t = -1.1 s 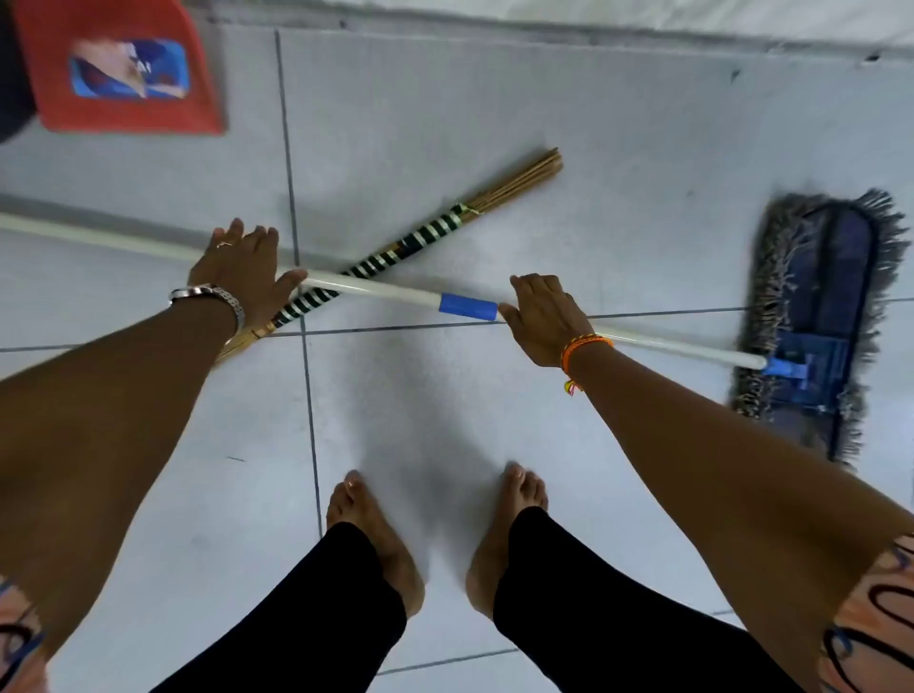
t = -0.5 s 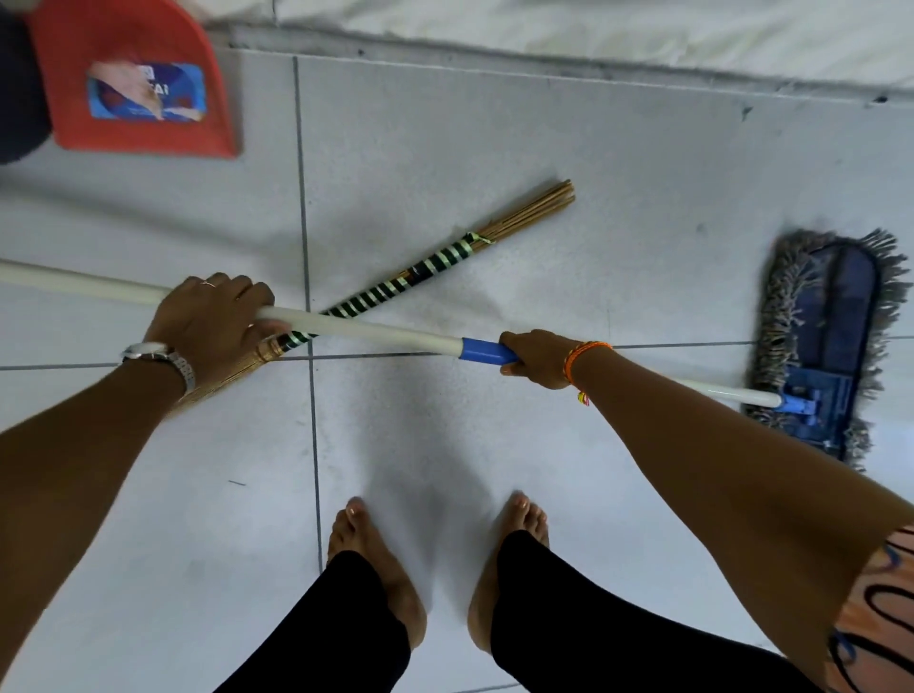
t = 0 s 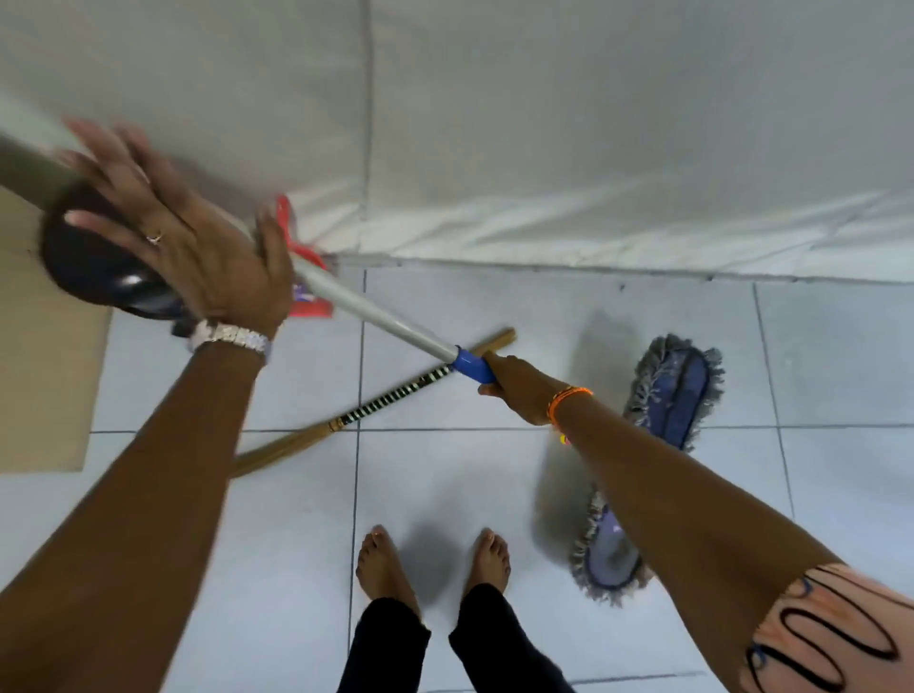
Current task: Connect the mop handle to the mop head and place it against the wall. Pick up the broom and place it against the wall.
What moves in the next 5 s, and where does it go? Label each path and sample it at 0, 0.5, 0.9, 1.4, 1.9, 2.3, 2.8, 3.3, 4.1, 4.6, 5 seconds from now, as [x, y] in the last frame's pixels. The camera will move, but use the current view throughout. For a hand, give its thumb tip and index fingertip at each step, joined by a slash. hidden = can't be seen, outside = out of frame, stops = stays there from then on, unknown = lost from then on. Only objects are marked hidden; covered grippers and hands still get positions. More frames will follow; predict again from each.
flat dust mop with blue head and white handle: [473, 366] hidden hidden hidden hidden hidden outside outside outside stops
right hand: [485, 381]/[491, 376] [361, 304]/[369, 285] outside outside outside outside outside outside outside outside outside

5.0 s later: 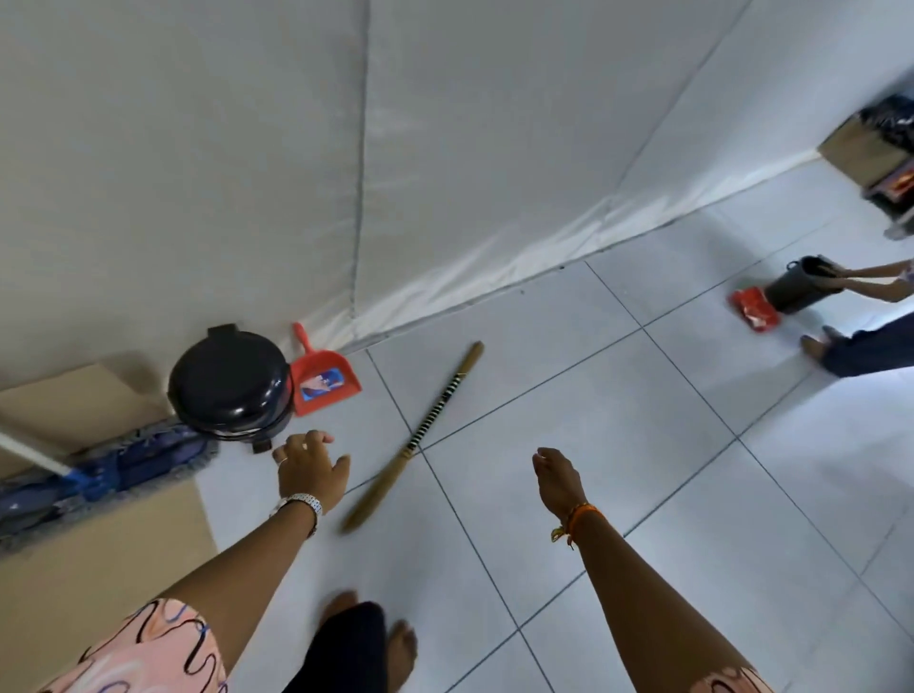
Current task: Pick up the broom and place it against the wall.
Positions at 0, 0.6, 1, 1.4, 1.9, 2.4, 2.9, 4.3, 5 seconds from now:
straw broom with striped handle: [424, 427] [424, 427] [424, 427] [424, 427] [433, 420] [429, 364] [377, 201] outside outside
left hand: [348, 462]/[332, 448] [414, 414]/[398, 412] [427, 404]/[418, 403] [432, 422]/[423, 418] [430, 432]/[425, 421] [424, 395]/[420, 382] [400, 247]/[388, 238] outside outside
right hand: [540, 461]/[541, 456] [546, 375]/[546, 379] [519, 357]/[519, 356] [472, 373]/[477, 371] [455, 372]/[461, 376] [440, 306]/[442, 304] [374, 107]/[356, 88] outside outside

